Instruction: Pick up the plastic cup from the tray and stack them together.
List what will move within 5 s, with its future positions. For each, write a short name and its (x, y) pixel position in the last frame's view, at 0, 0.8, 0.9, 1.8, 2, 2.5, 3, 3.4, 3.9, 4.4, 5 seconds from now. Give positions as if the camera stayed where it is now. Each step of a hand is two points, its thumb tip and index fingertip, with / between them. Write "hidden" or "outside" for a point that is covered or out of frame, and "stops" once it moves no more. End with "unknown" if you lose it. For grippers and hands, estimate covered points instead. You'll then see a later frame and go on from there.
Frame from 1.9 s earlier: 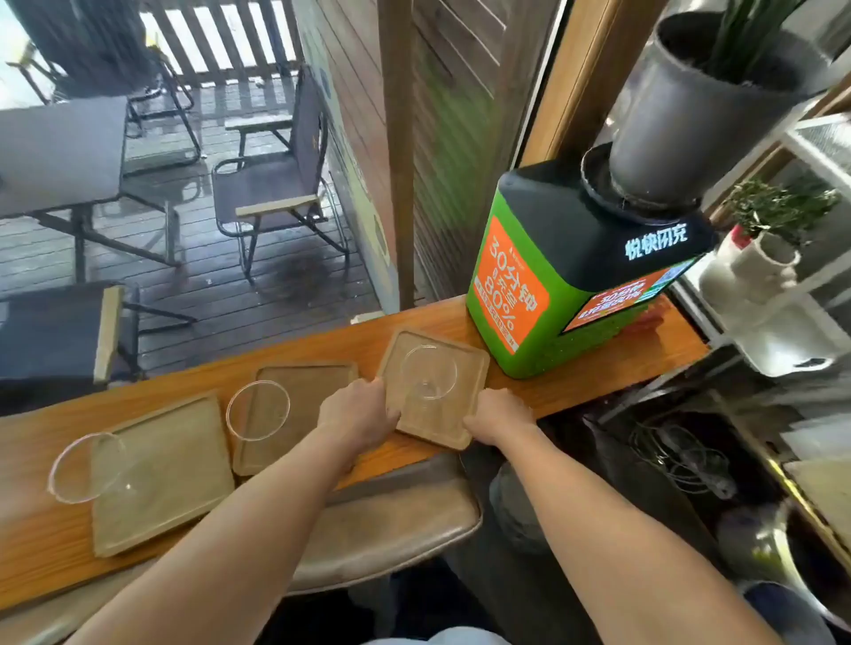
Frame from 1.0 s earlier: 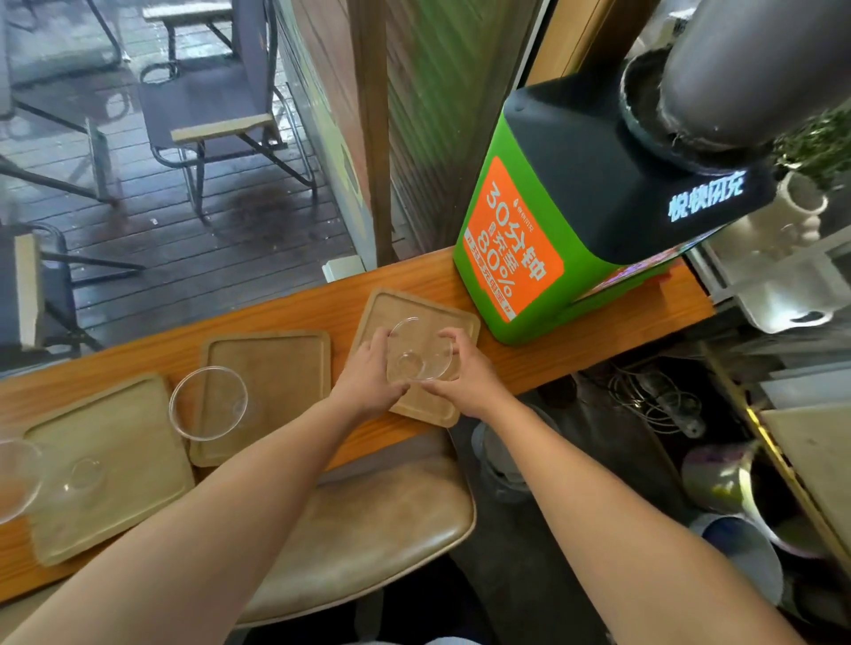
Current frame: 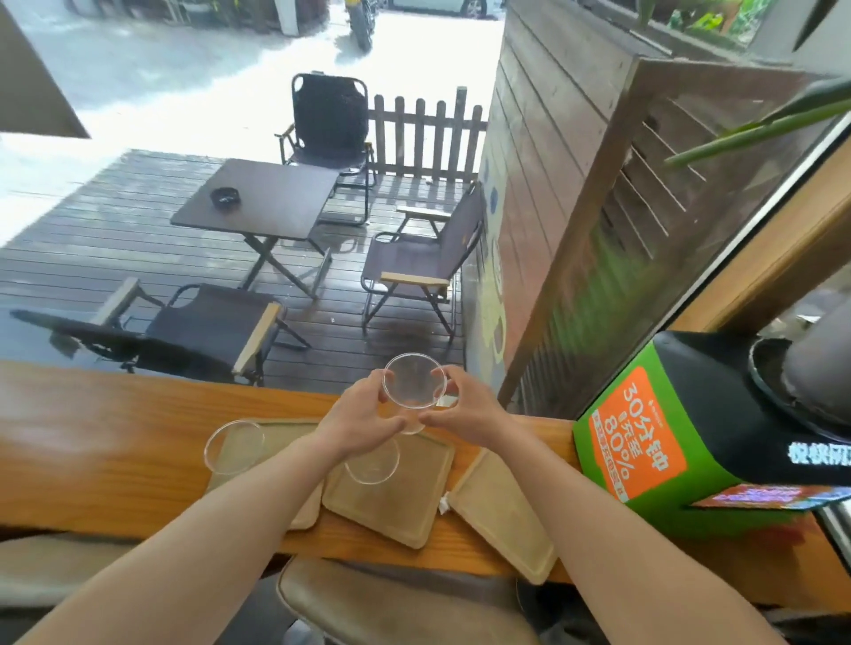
clear plastic cup: (414, 388) (236, 395) (222, 399) (230, 431) (232, 438) (232, 444) stops
clear plastic cup: (372, 461) (372, 461) (372, 461) (372, 461) (372, 461) (372, 461) (372, 461) (372, 461) (372, 461) (372, 461) (368, 444)
left hand: (412, 418)/(394, 375) (239, 419)/(216, 386) (226, 423)/(200, 389) (228, 453)/(213, 422) (231, 458)/(217, 425) (226, 462)/(220, 438) (201, 434)/(191, 405) (268, 405)/(267, 386) (336, 465)/(337, 452) (326, 491)/(325, 475) (364, 472)/(362, 433)
right hand: (414, 418)/(428, 378) (247, 420)/(255, 376) (233, 423)/(241, 381) (218, 448)/(251, 427) (220, 455)/(255, 436) (221, 469)/(250, 437) (239, 441)/(274, 407) (301, 406)/(313, 393) (403, 468)/(408, 448) (381, 503)/(400, 469) (362, 471)/(379, 436)

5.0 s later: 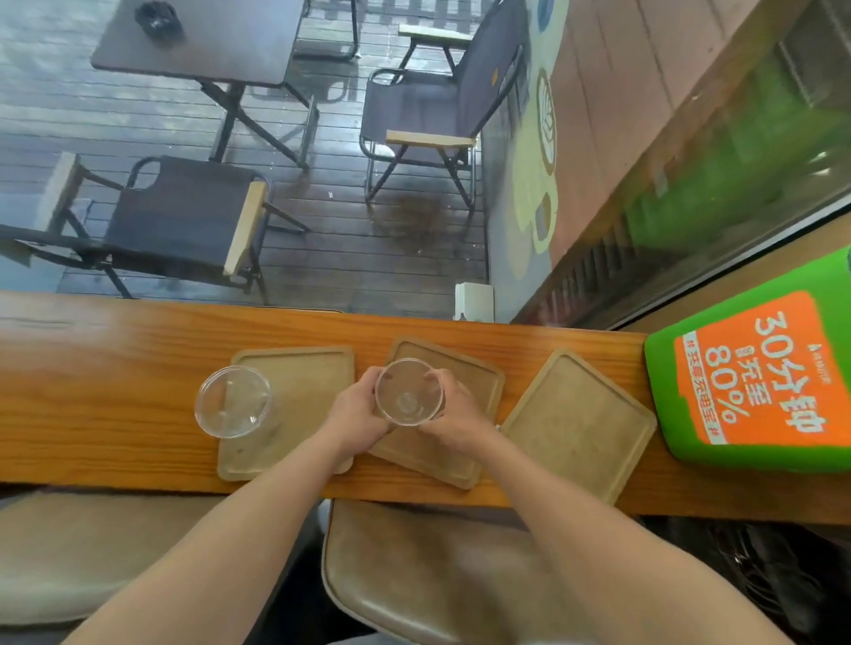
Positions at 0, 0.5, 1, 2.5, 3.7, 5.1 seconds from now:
clear plastic cup: (235, 402) (235, 402) (235, 402) (235, 402) (236, 406) (265, 403)
clear plastic cup: (408, 394) (368, 353) (220, 322) (188, 402) (203, 412) (236, 400)
clear plastic cup: (239, 404) (239, 404) (239, 404) (239, 404) (236, 411) (261, 408)
left hand: (405, 421)/(398, 376) (362, 385)/(359, 340) (241, 360)/(230, 307) (206, 422)/(199, 375) (209, 428)/(204, 371) (236, 438)/(248, 378)
right hand: (403, 422)/(419, 378) (362, 393)/(391, 340) (252, 367)/(264, 313) (225, 429)/(229, 377) (249, 432)/(264, 359) (241, 437)/(254, 408)

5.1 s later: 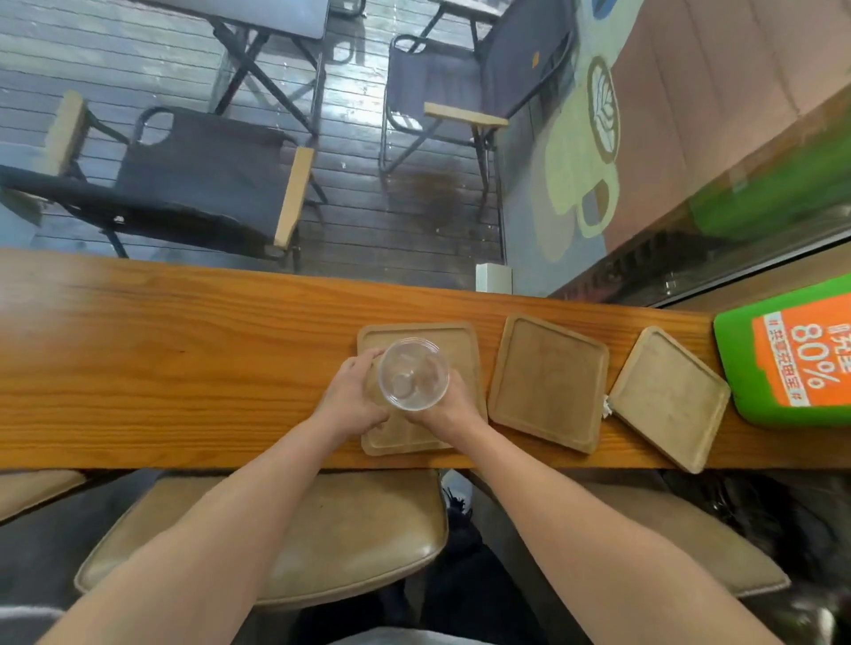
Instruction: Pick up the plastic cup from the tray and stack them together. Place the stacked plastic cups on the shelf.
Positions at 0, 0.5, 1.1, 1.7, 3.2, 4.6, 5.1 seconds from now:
clear plastic cup: (411, 378) (468, 376) outside outside outside outside outside
clear plastic cup: (412, 374) (470, 372) outside outside outside outside outside
clear plastic cup: (408, 382) (466, 382) outside outside outside outside outside
left hand: (389, 412)/(391, 352) (450, 421)/(461, 366) outside outside outside outside outside
right hand: (399, 411)/(406, 382) (454, 426)/(467, 365) outside outside outside outside outside

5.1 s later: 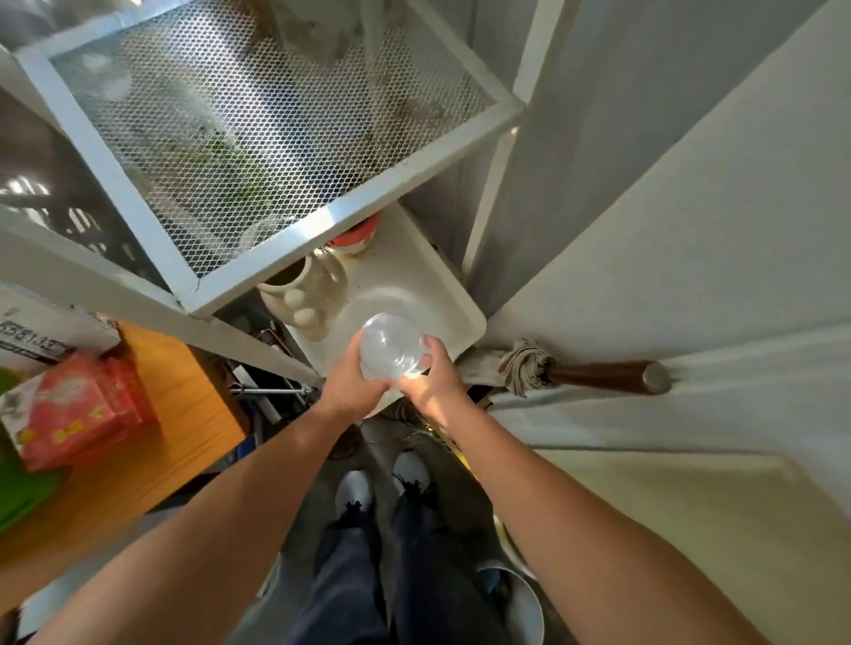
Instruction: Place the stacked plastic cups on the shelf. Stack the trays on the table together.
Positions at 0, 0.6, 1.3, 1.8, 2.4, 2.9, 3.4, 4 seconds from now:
left hand: (395, 382)/(386, 334) (369, 383)/(347, 366) (178, 626)/(171, 610) outside outside outside outside outside
right hand: (392, 383)/(415, 342) (404, 385)/(423, 354) (218, 573)/(239, 559) outside outside outside outside outside

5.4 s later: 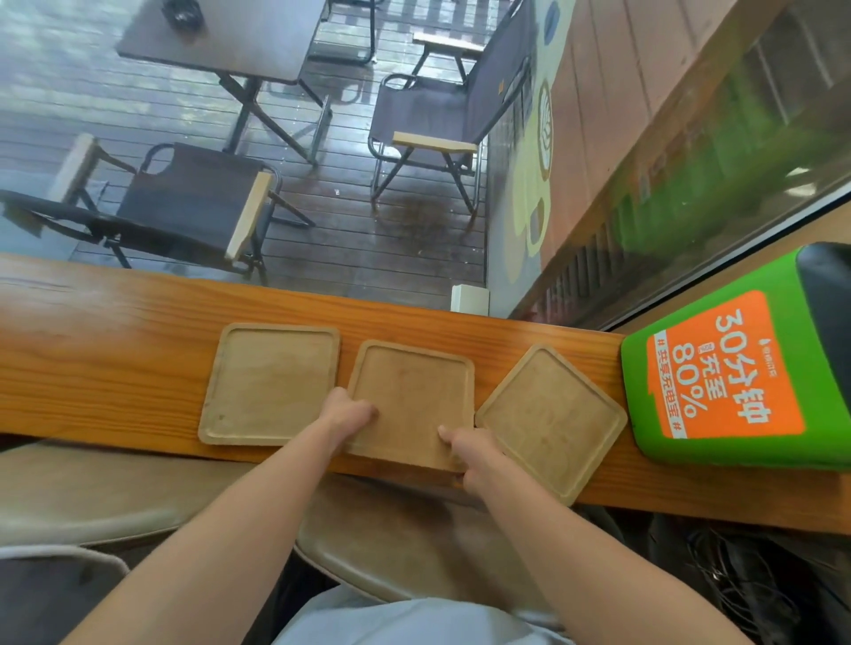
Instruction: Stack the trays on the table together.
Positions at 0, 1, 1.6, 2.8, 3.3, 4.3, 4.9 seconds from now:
darker square wooden tray: (410, 406) (283, 364) (267, 375) (260, 382) (265, 365) stops
left hand: (375, 409)/(350, 400) (241, 374)/(219, 357) (232, 384)/(222, 375) (207, 411)/(207, 408) (207, 414)/(206, 406) (510, 422)/(509, 411) (538, 409)/(501, 375)
right hand: (438, 428)/(454, 433) (307, 382)/(341, 387) (291, 393)/(317, 396) (287, 421)/(316, 421) (302, 420)/(322, 421) (575, 473)/(578, 480) (574, 442)/(596, 464)

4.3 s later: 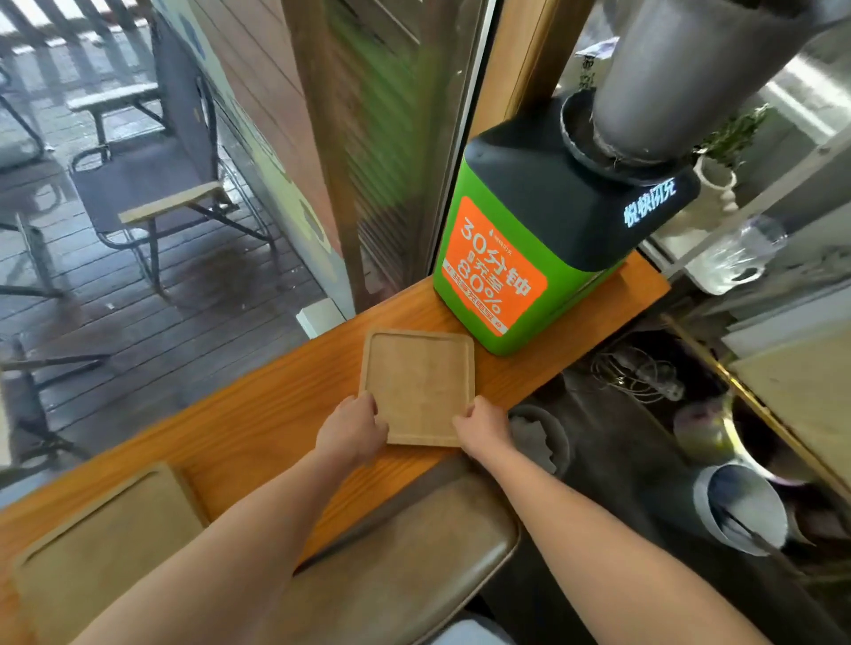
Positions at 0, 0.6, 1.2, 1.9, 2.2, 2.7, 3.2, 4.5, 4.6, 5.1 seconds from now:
square wooden tray: (419, 387) (420, 387) (359, 426) (102, 602) (113, 613) (111, 583) (112, 576) (72, 568) (91, 535) (279, 523)
darker square wooden tray: (106, 559) (106, 559) (106, 559) (106, 559) (106, 559) (111, 569) (116, 580) (73, 573) (90, 542) (276, 538)
square wooden tray: (110, 563) (110, 563) (110, 563) hidden hidden hidden (124, 580) (82, 573) (98, 543) (279, 542)
left hand: (382, 419)/(377, 409) (402, 387)/(359, 381) (334, 431)/(298, 424) (64, 629)/outside (72, 644)/outside (71, 614)/(25, 641) (77, 609)/(39, 628) outside/(7, 563) outside/(32, 525) (173, 491)/(220, 499)
right hand: (457, 417)/(464, 418) (446, 390)/(475, 391) (381, 409)/(408, 409) (124, 568)/(179, 535) (128, 583)/(189, 540) (133, 562)/(199, 501) (135, 561)/(198, 492) (54, 577)/(136, 520) (69, 531)/(156, 488) (307, 532)/(342, 488)

